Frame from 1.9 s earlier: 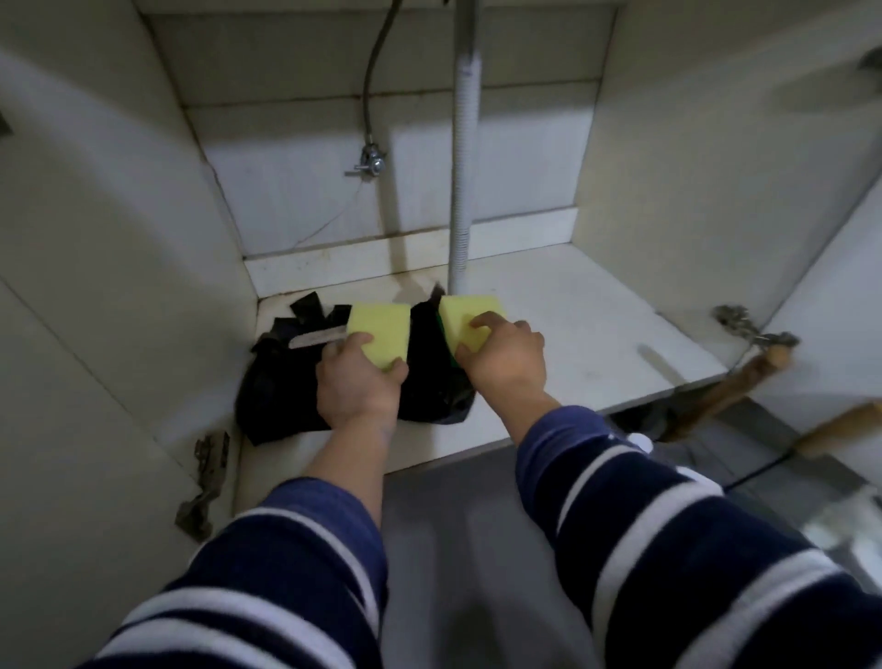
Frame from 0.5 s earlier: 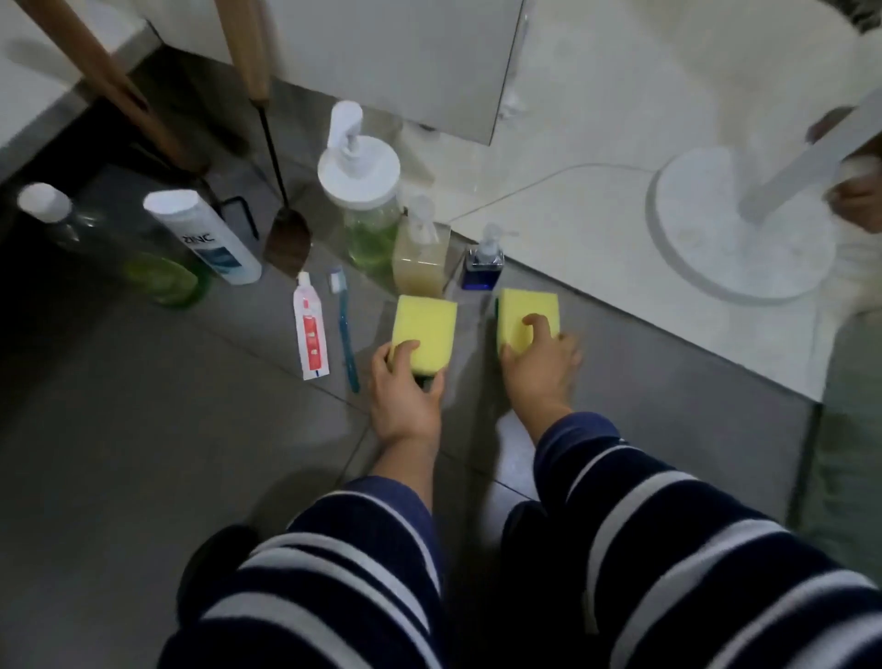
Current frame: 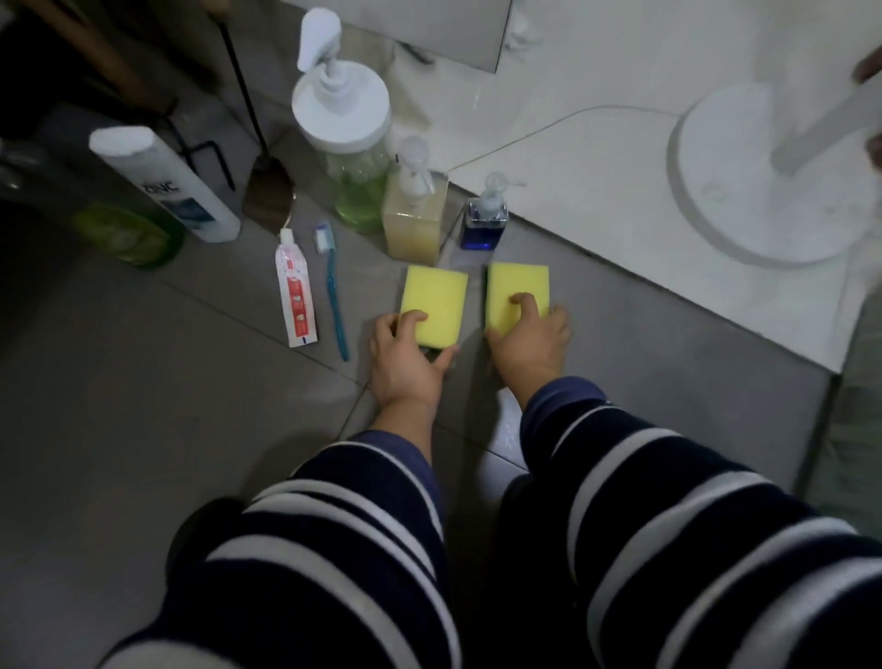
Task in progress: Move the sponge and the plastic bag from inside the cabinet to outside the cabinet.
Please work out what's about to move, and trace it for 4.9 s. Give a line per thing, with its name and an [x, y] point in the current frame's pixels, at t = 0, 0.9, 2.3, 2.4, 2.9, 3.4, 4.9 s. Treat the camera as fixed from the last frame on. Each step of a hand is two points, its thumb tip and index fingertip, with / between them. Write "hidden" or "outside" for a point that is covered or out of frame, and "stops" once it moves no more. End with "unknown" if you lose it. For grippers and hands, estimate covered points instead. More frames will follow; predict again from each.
left hand: [453, 344]/[423, 313] outside outside outside outside outside outside
right hand: [493, 324]/[516, 295] outside outside outside outside outside outside

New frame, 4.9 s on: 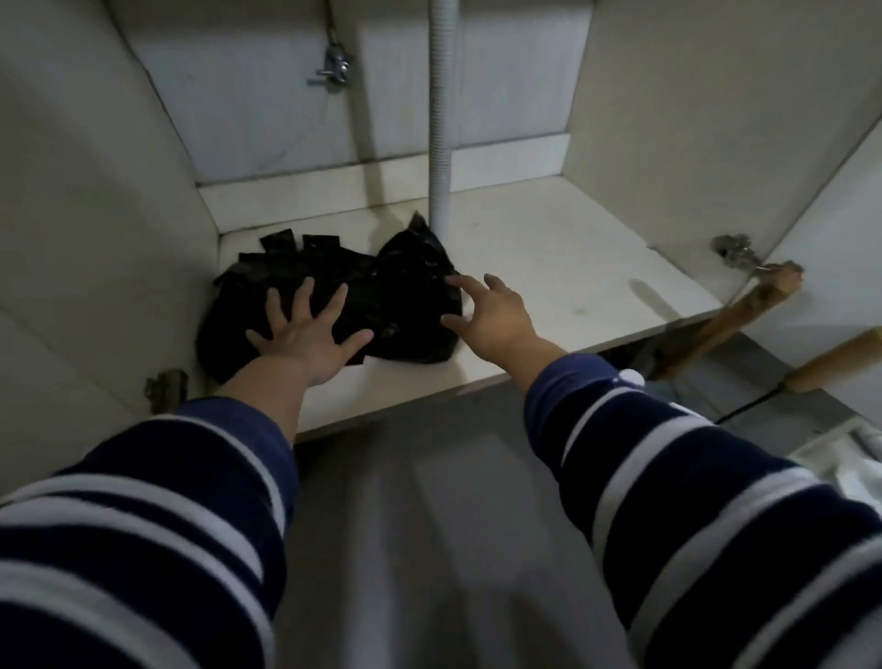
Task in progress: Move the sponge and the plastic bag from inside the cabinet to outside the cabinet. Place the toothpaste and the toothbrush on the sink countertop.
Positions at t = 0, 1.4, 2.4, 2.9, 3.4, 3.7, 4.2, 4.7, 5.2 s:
black plastic bag: [331, 301] [623, 300] outside outside outside stops
red and white toothpaste tube: hidden [671, 540] [671, 540] [671, 540] [671, 540] [671, 540] [676, 548] [726, 564] [821, 448]
blue toothbrush: hidden [705, 568] [705, 568] [705, 568] [705, 568] [705, 568] [713, 560] [794, 608] [874, 488]
left hand: [372, 331]/[344, 285] [642, 399]/[656, 365] outside outside outside/[792, 621] [711, 582]/[699, 549] [679, 573]/[687, 535] [737, 597]/[745, 549] [831, 473]/[848, 425]
right hand: [443, 316]/[450, 278] [815, 416]/[776, 378] outside outside outside [776, 625]/[772, 605] [718, 583]/[721, 570] [802, 635]/[804, 617] [879, 511]/outside

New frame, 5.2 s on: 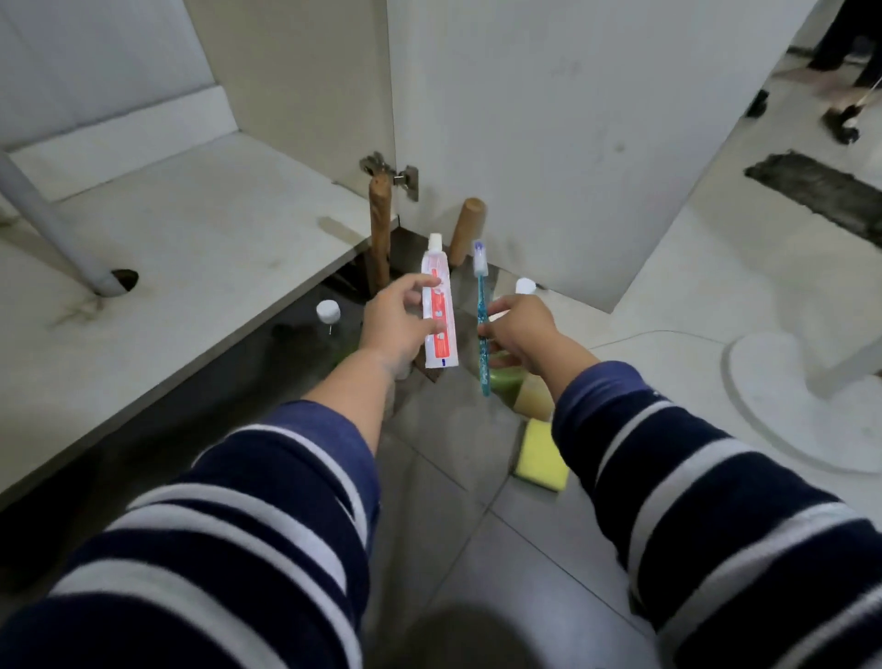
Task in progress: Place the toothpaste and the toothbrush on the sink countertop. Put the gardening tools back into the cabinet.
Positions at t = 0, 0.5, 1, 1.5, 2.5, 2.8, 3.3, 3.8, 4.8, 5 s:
red and white toothpaste tube: [438, 305] [426, 245] outside hidden outside outside outside outside hidden hidden
blue toothbrush: [482, 317] [478, 272] outside outside outside outside outside outside hidden hidden
wooden-handled garden hoe: [460, 248] [460, 248] [460, 248] [460, 248] [460, 248] [460, 248] [460, 248] [460, 248] [445, 262] [438, 258]
left hand: [442, 320]/[438, 282] [431, 257]/[428, 211] unknown
right hand: [478, 332]/[481, 316] [473, 278]/[476, 261] unknown

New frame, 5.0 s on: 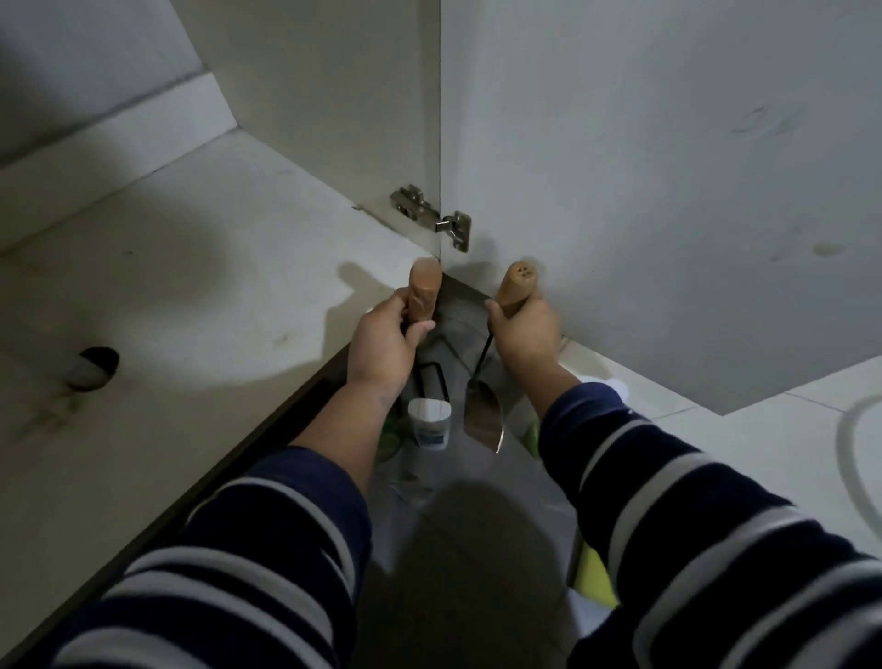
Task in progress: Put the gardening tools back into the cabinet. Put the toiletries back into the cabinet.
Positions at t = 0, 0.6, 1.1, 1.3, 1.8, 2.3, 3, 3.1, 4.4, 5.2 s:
wooden-handled garden fork: [423, 310] [389, 186] [148, 81] [73, 43] [118, 80] [133, 90] [118, 98] [109, 93] stops
wooden-handled garden hoe: [493, 331] [478, 220] [329, 100] [266, 98] [242, 67] [252, 78] stops
clear bottle with green label: [390, 439] [390, 439] [390, 439] [390, 439] [390, 439] [390, 439] [390, 439] [390, 439] [339, 416] [61, 276]
white Zinc shampoo bottle: [430, 422] [430, 422] [430, 422] [430, 422] [430, 422] [430, 422] [430, 422] [430, 422] [419, 394] [125, 251]
left hand: [431, 320]/[424, 302] [402, 163]/[378, 166] outside outside [92, 17]/outside [117, 31]/outside [209, 187]/[118, 130] [258, 239]/[194, 193] [349, 406]/[324, 370] [45, 243]/[0, 215]
right hand: [491, 297]/[511, 297] [457, 160]/[494, 135] outside outside outside outside [291, 135]/[309, 89] [316, 175]/[329, 133] [422, 375]/[402, 344] [121, 201]/[63, 184]

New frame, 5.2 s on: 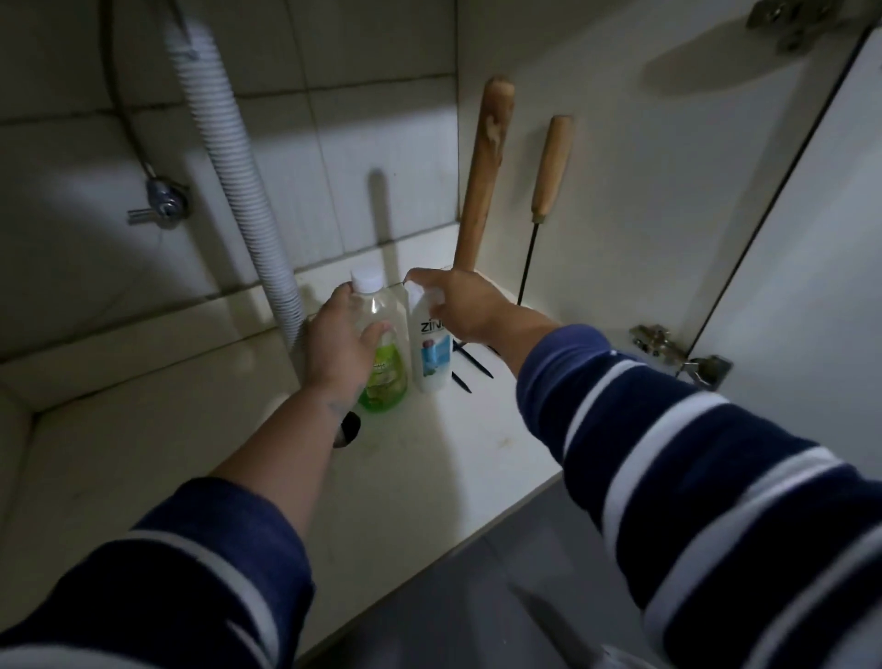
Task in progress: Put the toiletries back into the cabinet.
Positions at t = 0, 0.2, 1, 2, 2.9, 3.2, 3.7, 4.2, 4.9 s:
large green soap pump bottle: hidden hidden hidden [863, 642] [609, 360] [554, 328] [550, 316] stops
left hand: [388, 319]/[367, 295] [386, 319]/[366, 292] [479, 400]/[459, 359] outside/[878, 597] [675, 338]/[607, 297] [603, 311]/[547, 276] [601, 304]/[539, 267] [595, 416]/[562, 367] outside
right hand: [445, 298]/[407, 281] [439, 307]/[404, 283] [586, 386]/[547, 343] outside [578, 419]/[641, 350] [530, 377]/[578, 324] [524, 372]/[577, 313] [739, 523]/[728, 461] outside

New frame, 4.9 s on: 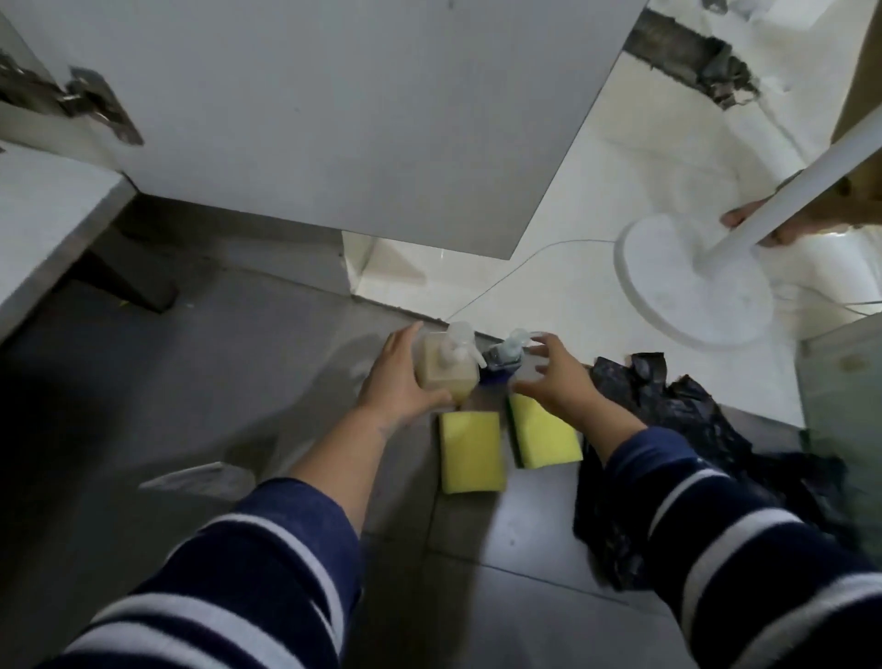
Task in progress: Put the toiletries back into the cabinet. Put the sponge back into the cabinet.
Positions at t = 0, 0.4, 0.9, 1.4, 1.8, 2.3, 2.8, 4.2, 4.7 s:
yellow sponge: [471, 451] [471, 451] [471, 451] [471, 451] [471, 451] [471, 451] [471, 451] [409, 382] outside
yellow sponge: [546, 430] [546, 430] [546, 430] [546, 430] [546, 430] [546, 430] [546, 430] [474, 383] [138, 240]
square pale yellow pump bottle: [448, 364] [449, 366] [308, 333] outside outside outside outside stops
small blue pump bottle: [502, 360] [504, 366] [386, 324] outside outside stops
left hand: [451, 398]/[418, 322] [458, 395]/[434, 341] [325, 355]/[261, 295] outside outside outside outside [398, 401]/[368, 372] outside
right hand: [511, 387]/[529, 341] [502, 377]/[509, 352] [390, 329]/[381, 285] outside outside outside [194, 313]/[169, 272] [492, 393]/[492, 357] [138, 243]/[140, 194]

